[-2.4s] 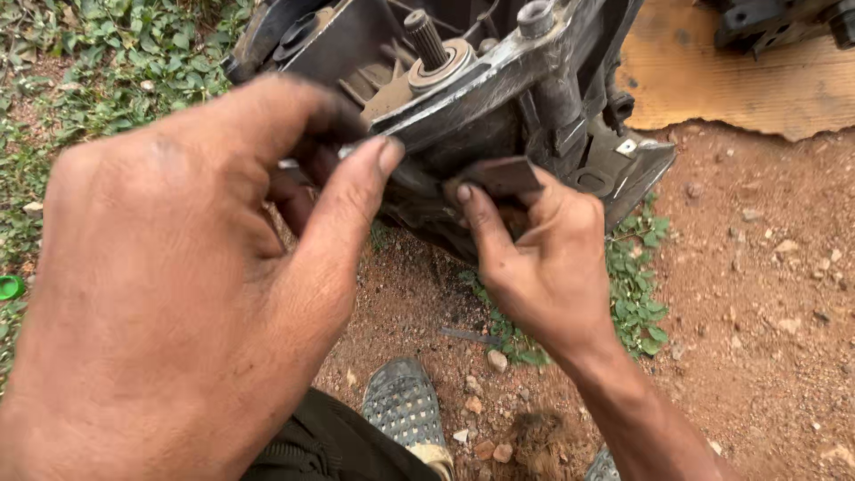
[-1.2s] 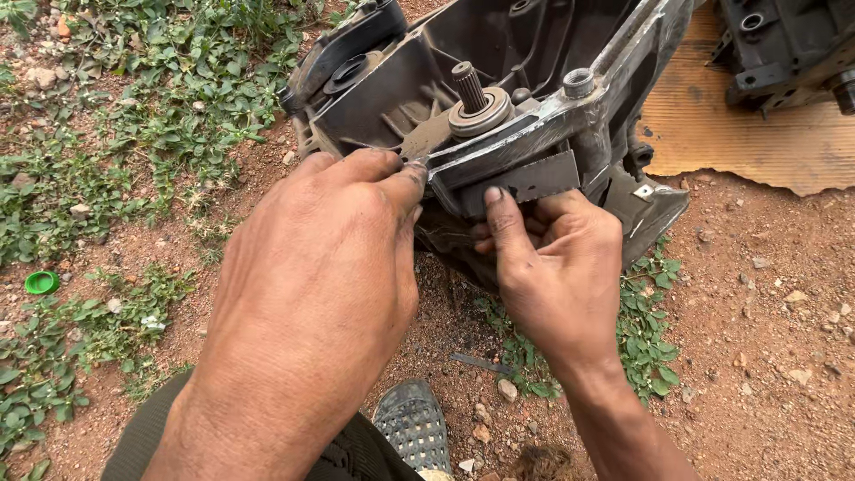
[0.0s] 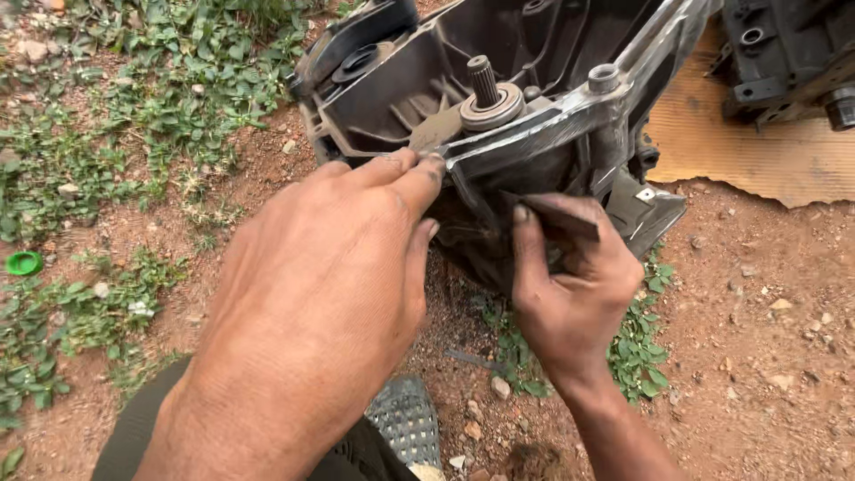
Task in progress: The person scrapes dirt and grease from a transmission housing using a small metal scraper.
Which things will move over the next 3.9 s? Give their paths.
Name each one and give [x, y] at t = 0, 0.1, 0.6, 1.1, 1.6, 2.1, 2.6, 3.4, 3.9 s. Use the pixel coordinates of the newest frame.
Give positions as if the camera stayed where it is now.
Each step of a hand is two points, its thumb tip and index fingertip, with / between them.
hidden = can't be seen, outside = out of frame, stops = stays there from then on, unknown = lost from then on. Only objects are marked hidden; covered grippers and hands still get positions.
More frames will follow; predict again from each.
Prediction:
flat metal scraper: [553, 215] [530, 207] [564, 182] [794, 235] [727, 231] [667, 212] [638, 194] [658, 200] [651, 209]
grey transmission housing: [494, 134] [499, 128] [485, 128] [581, 142] [592, 125] [649, 87] [634, 112] [576, 168] [574, 149]
left hand: [421, 233]/[422, 183] [425, 229]/[421, 188] [420, 237]/[412, 189] [505, 225]/[499, 122] [661, 112]/[628, 65] [609, 135]/[611, 88] [591, 146]/[595, 94] [642, 118]/[636, 80] [632, 107]/[623, 69]
right hand: [519, 223]/[525, 212] [508, 207]/[516, 194] [519, 186]/[527, 176] [732, 241]/[733, 226] [706, 246]/[710, 228] [629, 196]/[639, 180] [625, 203]/[623, 189] [641, 211]/[666, 193] [623, 201]/[679, 194]

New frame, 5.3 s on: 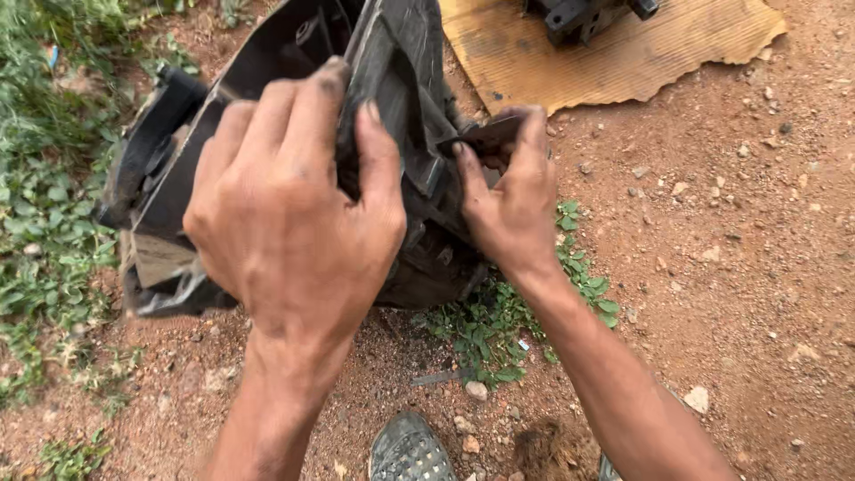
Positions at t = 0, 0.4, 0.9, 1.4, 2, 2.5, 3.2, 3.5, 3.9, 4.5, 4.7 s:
flat metal scraper: [481, 136] [473, 158] [470, 141] [468, 115] [473, 127] [454, 141] [467, 96] [465, 98] [472, 133] [596, 148] [661, 154]
grey transmission housing: [347, 154] [376, 126] [381, 137] [383, 143] [404, 142] [435, 122] [431, 103] [423, 107] [429, 114] [411, 186] [415, 205]
left hand: [361, 106]/[330, 68] [334, 182]/[310, 138] [352, 165]/[324, 120] [352, 165]/[329, 120] [372, 139]/[350, 92] [343, 134]/[333, 101] [345, 140]/[331, 103] [344, 140]/[332, 99] [373, 121]/[353, 86] [409, 83]/[362, 99] [386, 238]/[336, 262]
right hand: [464, 150]/[501, 123] [452, 162]/[480, 140] [440, 152]/[473, 125] [439, 142]/[475, 113] [448, 124]/[474, 115] [455, 155]/[467, 146] [458, 107]/[461, 88] [457, 110]/[458, 94] [465, 144]/[458, 133] [602, 171]/[598, 159] [656, 158]/[662, 139]

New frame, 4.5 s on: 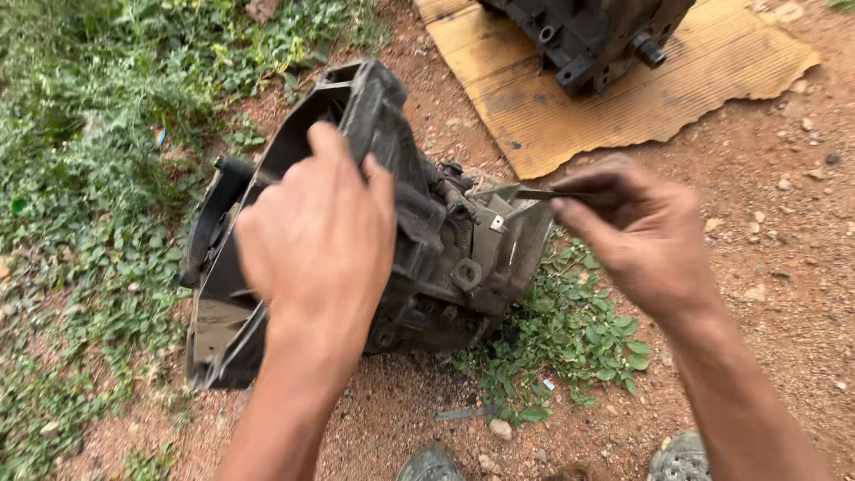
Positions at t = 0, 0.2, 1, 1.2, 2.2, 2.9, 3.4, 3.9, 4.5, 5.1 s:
flat metal scraper: [561, 195] [620, 202] [453, 151] [467, 201] [453, 264] [454, 296] [448, 269] [443, 300] [452, 287] [438, 327]
grey transmission housing: [374, 240] [374, 258] [367, 298] [367, 305] [353, 258] [358, 255] [379, 256] [376, 259] [386, 259] [382, 267]
left hand: [369, 156]/[329, 173] [347, 287]/[305, 307] [361, 408]/[320, 421] [379, 411]/[326, 427] [379, 198]/[337, 195] [373, 194]/[329, 190] [376, 196]/[332, 194] [374, 194]/[331, 197] [380, 175]/[337, 174] [385, 169]/[338, 162]
right hand: [568, 216]/[564, 205] [617, 205]/[619, 188] [433, 172]/[429, 164] [469, 230]/[465, 224] [451, 266]/[464, 262] [452, 296]/[459, 286] [445, 275]/[448, 257] [440, 280]/[442, 263] [442, 292]/[444, 272] [438, 322]/[437, 307]

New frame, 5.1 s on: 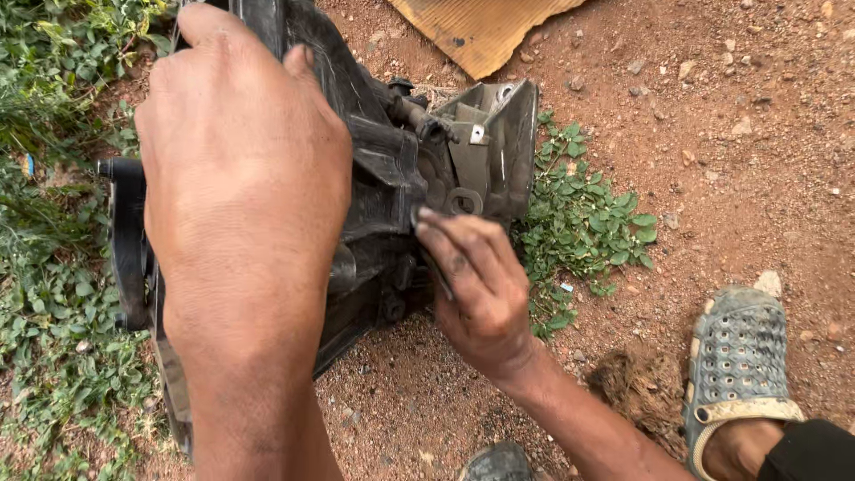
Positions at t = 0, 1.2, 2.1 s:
flat metal scraper: [433, 262] [437, 245] [562, 188]
left hand: [298, 65]/[231, 71] [297, 46]/[244, 37] [315, 254]/[253, 259]
right hand: [431, 258]/[424, 237] [427, 254]/[422, 230] [540, 184]/[539, 165]

